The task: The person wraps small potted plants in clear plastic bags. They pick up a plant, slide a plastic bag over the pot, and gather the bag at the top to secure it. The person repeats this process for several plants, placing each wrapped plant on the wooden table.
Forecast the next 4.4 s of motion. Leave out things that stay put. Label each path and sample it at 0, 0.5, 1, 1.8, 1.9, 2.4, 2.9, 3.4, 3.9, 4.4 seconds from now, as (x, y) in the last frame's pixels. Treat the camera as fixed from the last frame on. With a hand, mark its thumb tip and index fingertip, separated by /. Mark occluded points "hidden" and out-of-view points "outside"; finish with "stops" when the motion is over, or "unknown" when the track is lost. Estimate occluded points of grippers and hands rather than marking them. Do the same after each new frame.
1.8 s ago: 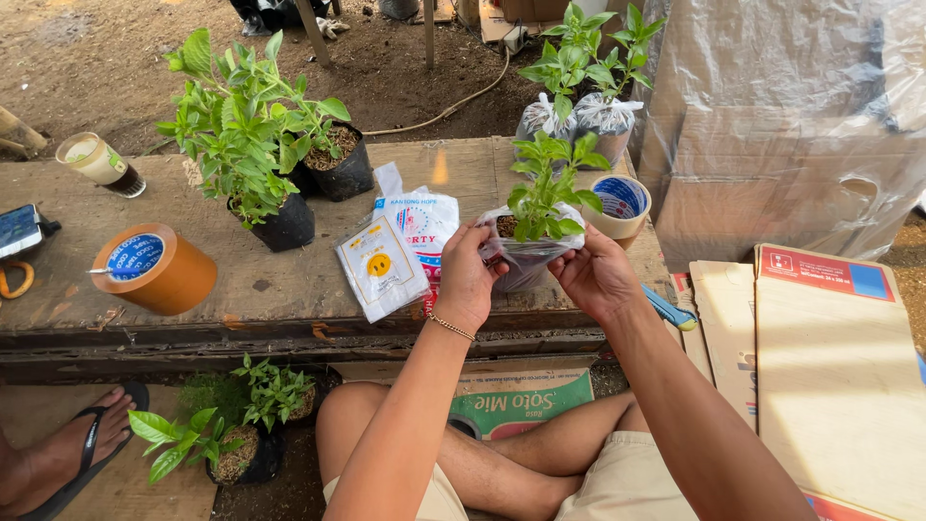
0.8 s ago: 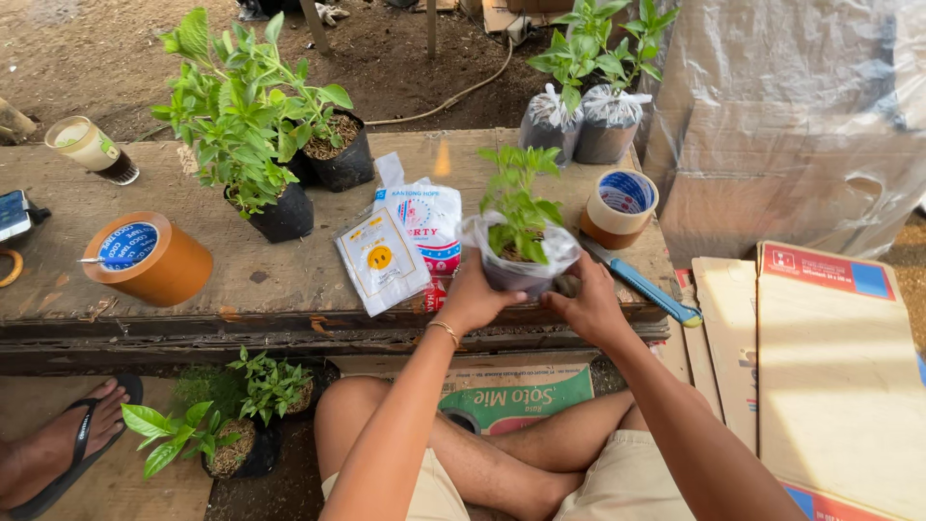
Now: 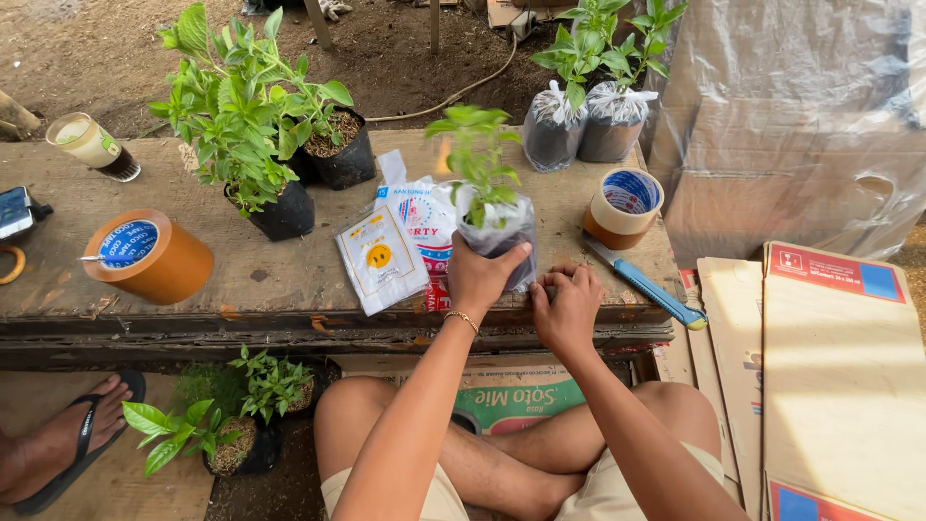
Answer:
small potted plant in a clear plastic bag: (491, 217) (506, 220) (527, 238) (537, 219) (530, 224) (528, 245) (533, 248) (533, 243) (530, 237) (529, 233)
left hand: (529, 245)/(476, 229) (548, 255)/(477, 233) (534, 305)/(477, 236) (570, 264)/(533, 217) (567, 277)/(536, 220) (482, 243)/(442, 215) (475, 211)/(459, 188) (478, 220)/(473, 203) (496, 218)/(502, 219) (490, 218)/(493, 217)
right hand: (535, 287)/(543, 285) (558, 280)/(575, 253) (540, 302)/(562, 230) (527, 267)/(527, 235) (527, 274)/(529, 231) (586, 228)/(596, 243) (605, 215)/(602, 223) (608, 219)/(609, 212) (567, 209)/(560, 209) (560, 211)/(567, 218)

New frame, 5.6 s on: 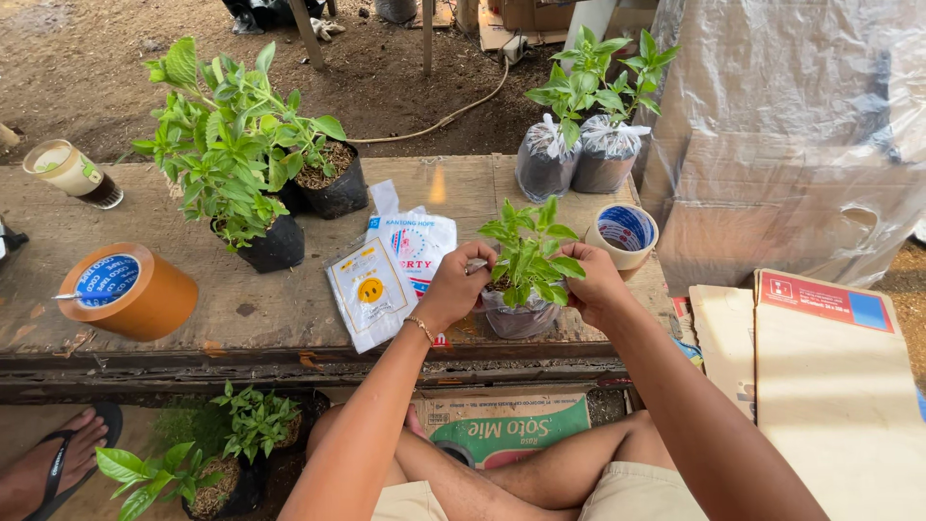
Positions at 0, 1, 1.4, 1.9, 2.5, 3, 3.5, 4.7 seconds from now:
left hand: (492, 270)/(495, 264) (502, 294)/(492, 260) (515, 300)/(502, 253) (517, 302)/(511, 253) (495, 273)/(493, 245) (496, 285)/(490, 265) (499, 288)/(503, 288) (487, 301)/(481, 294)
right hand: (552, 257)/(551, 260) (555, 276)/(554, 268) (556, 271)/(560, 272) (560, 260)/(561, 264) (572, 261)/(573, 259) (568, 277)/(571, 278) (569, 310)/(568, 316) (591, 331)/(573, 313)

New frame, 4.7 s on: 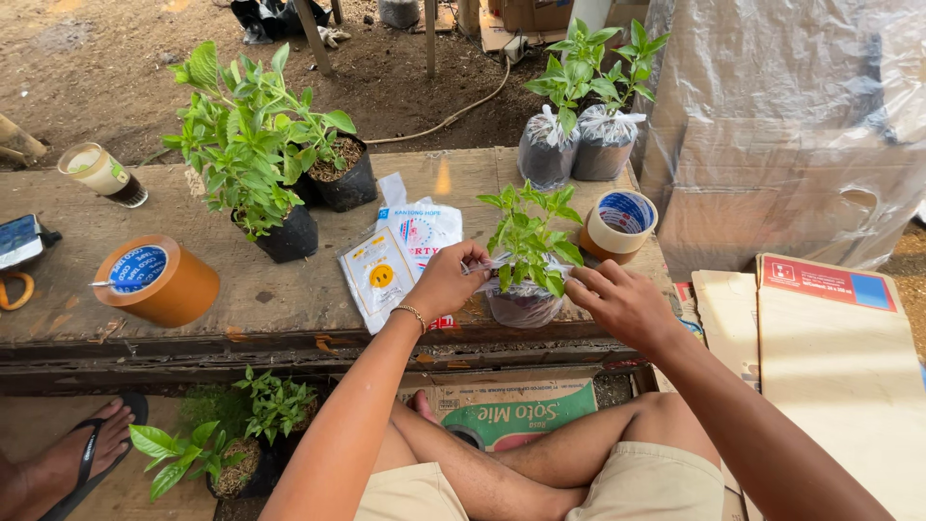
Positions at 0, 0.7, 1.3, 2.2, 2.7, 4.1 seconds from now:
right hand: (587, 297)/(570, 280) (568, 282)/(573, 272) (565, 271)/(560, 268) (563, 266)/(567, 249) (574, 279)/(565, 272) (570, 263)/(551, 265)

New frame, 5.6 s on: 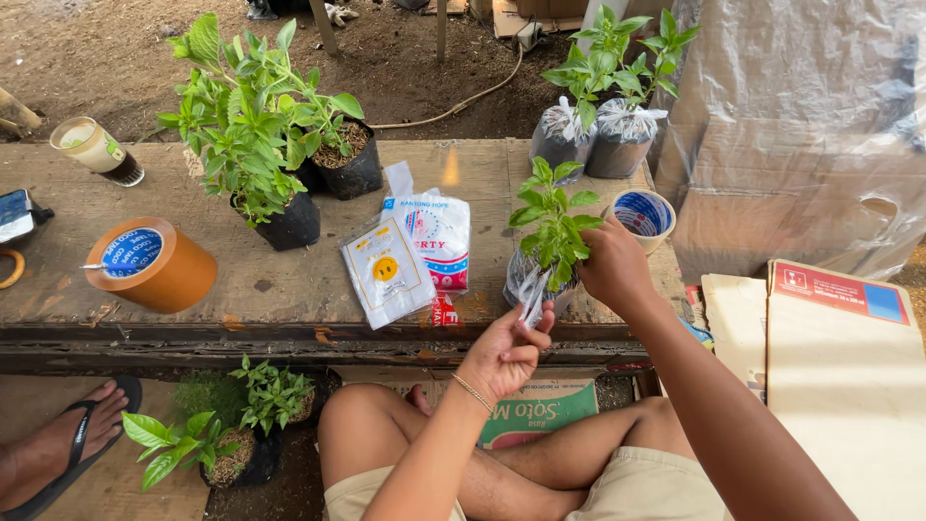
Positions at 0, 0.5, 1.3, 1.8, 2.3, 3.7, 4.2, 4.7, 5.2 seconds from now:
small potted plant in a clear plastic bag: (547, 249) (541, 247) (528, 248) (527, 246) (526, 246) (524, 236) stops
left hand: (525, 299)/(548, 306) (521, 292)/(531, 305) (505, 268)/(493, 270) (491, 283)/(500, 270) (500, 285)/(492, 281) (490, 241)/(488, 233) (499, 251)/(494, 248) (517, 275)/(499, 246) (515, 262)/(506, 248)
right hand: (584, 263)/(577, 241) (580, 260)/(575, 243) (566, 253)/(563, 243) (565, 259)/(562, 245) (565, 265)/(560, 242) (547, 255)/(559, 257) (544, 254)/(555, 257) (538, 269)/(545, 264) (530, 279)/(535, 271)

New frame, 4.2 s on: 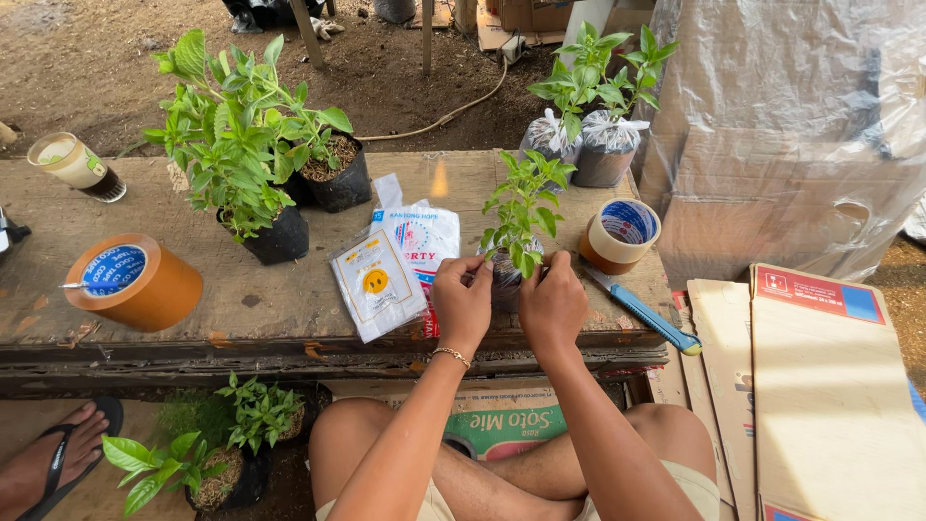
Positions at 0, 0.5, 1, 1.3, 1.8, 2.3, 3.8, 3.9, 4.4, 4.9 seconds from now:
small potted plant in a clear plastic bag: (517, 243) (510, 246) (512, 243) (508, 245) (509, 243) (509, 240) (506, 270) stops
left hand: (490, 262)/(485, 259) (509, 285)/(490, 257) (507, 272)/(497, 259) (510, 294)/(496, 257) (520, 296)/(496, 259) (495, 267)/(490, 258) (506, 249)/(506, 231) (507, 248)/(495, 222) (503, 250)/(476, 218) (502, 255)/(502, 249)
right hand: (535, 263)/(546, 267) (529, 279)/(536, 274) (522, 289)/(527, 281) (535, 283)/(516, 292) (512, 275)/(528, 275) (512, 269)/(519, 269) (519, 240)/(508, 244) (519, 240)/(502, 242) (512, 238)/(499, 241) (534, 249)/(534, 258)

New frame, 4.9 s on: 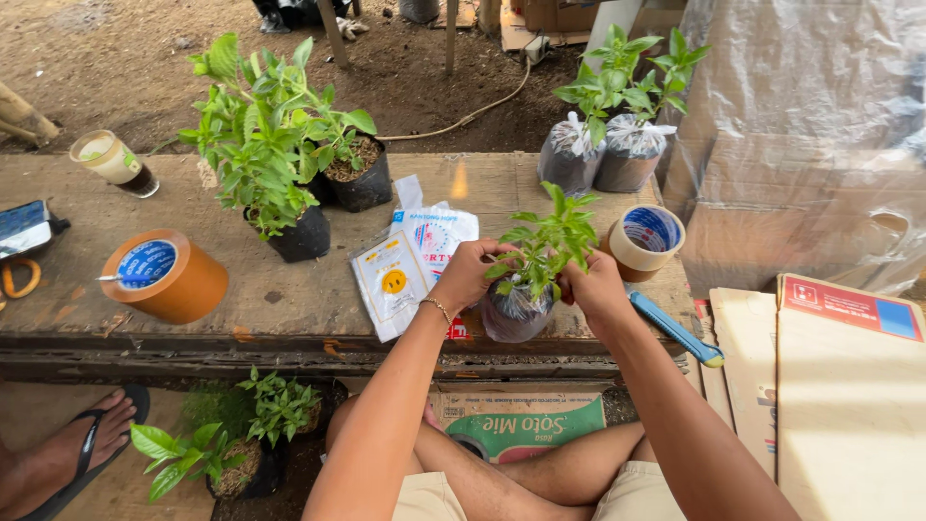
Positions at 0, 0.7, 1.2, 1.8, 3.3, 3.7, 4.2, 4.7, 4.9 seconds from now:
left hand: (522, 261)/(522, 255) (506, 299)/(510, 262) (511, 317)/(503, 262) (537, 282)/(503, 249) (533, 280)/(517, 265) (498, 294)/(497, 273) (514, 288)/(499, 291) (516, 305)/(506, 291) (522, 297)/(501, 291)
right hand: (555, 256)/(554, 264) (558, 268)/(553, 267) (563, 265)/(557, 270) (565, 275)/(556, 270) (533, 291)/(553, 279) (532, 294)/(551, 282) (527, 292)/(554, 286) (531, 293)/(543, 285) (543, 303)/(542, 288)

